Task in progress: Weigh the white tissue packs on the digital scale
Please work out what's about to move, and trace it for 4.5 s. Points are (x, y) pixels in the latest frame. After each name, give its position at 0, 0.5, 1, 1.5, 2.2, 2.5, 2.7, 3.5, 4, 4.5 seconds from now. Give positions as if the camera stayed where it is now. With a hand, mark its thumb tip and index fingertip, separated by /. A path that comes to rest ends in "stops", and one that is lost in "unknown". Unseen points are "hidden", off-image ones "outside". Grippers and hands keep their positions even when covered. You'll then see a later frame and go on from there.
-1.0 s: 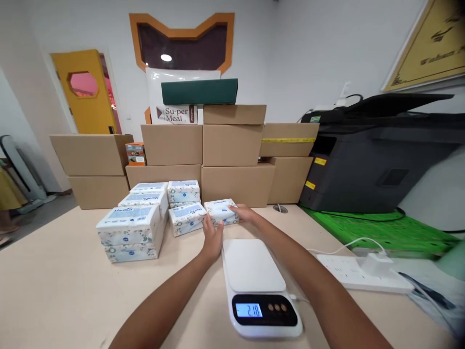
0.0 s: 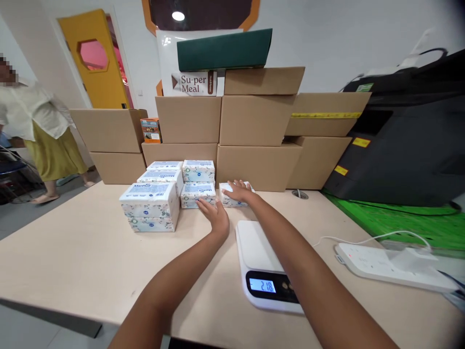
white Manhua tissue pack: (235, 195) (235, 194) (237, 196) (241, 204) (259, 198) (270, 224) (277, 228) stops
left hand: (216, 200)/(199, 198) (227, 200)/(211, 191) (229, 201)/(216, 190) (229, 199)/(216, 190) (242, 199)/(233, 193) unknown
right hand: (221, 190)/(228, 182) (222, 190)/(228, 182) (222, 191)/(229, 184) (227, 199)/(229, 189) (283, 195)/(283, 190) (298, 221)/(294, 215) (316, 218)/(295, 217) (321, 218)/(277, 210) (321, 214)/(278, 215) (349, 218)/(302, 210)

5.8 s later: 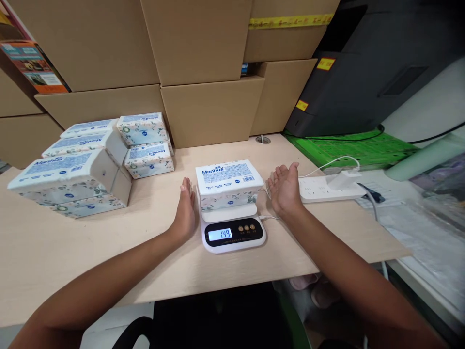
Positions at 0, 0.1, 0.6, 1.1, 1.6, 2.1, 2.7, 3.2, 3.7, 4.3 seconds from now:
white Manhua tissue pack: (229, 184) (229, 184) (232, 189) (180, 151) (144, 153) (133, 148) stops
right hand: (300, 162)/(280, 159) (300, 160)/(282, 158) (267, 177)/(237, 171) (184, 164)/(194, 143) (155, 157)/(173, 128) (186, 160)/(197, 140) (242, 173)/(240, 158) (233, 176)/(231, 166) (235, 178)/(230, 174) (234, 177)/(232, 163)

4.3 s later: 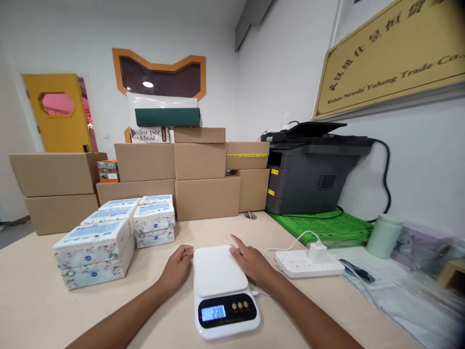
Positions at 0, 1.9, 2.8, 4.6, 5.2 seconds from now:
white Manhua tissue pack: (154, 217) (154, 217) (154, 217) (216, 265) (215, 257)

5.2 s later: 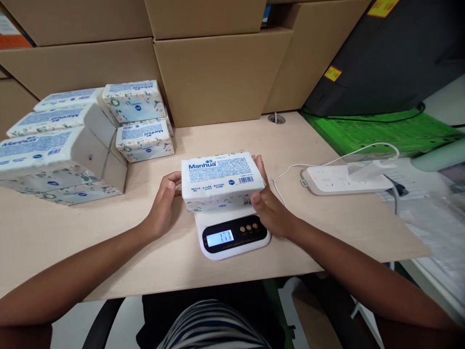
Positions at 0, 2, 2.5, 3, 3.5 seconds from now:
white Manhua tissue pack: (221, 181) (246, 121) (235, 119) (241, 118) (236, 122)
white Manhua tissue pack: (145, 141) (145, 141) (145, 141) (145, 141) (136, 148)
left hand: (168, 180)/(186, 174) (231, 145)/(214, 108) unknown
right hand: (251, 194)/(257, 150) (253, 141)/(275, 102) (244, 130)/(246, 112) (250, 128)/(252, 112) (166, 136)/(181, 120)

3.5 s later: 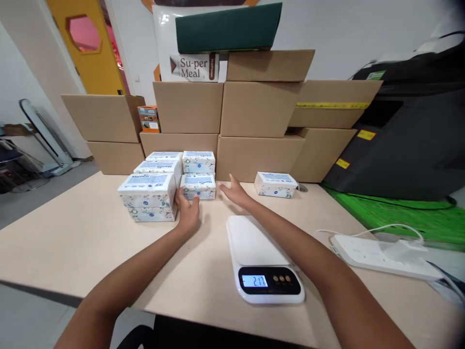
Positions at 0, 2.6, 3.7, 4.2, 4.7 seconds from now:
white Manhua tissue pack: (198, 187) (268, 227) (271, 221) stops
left hand: (196, 196)/(183, 188) (232, 228)/(224, 213) (239, 227)/(238, 205) (238, 229)/(237, 206) (233, 225)/(232, 205)
right hand: (219, 184)/(229, 174) (289, 240)/(292, 209) (319, 252)/(313, 207) unknown

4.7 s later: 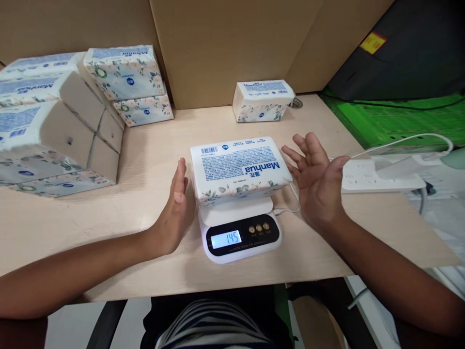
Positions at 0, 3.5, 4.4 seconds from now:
white Manhua tissue pack: (125, 73) (105, 78) (230, 175)
left hand: (179, 191)/(183, 153) (98, 90)/(93, 98) (163, 192)/(180, 184)

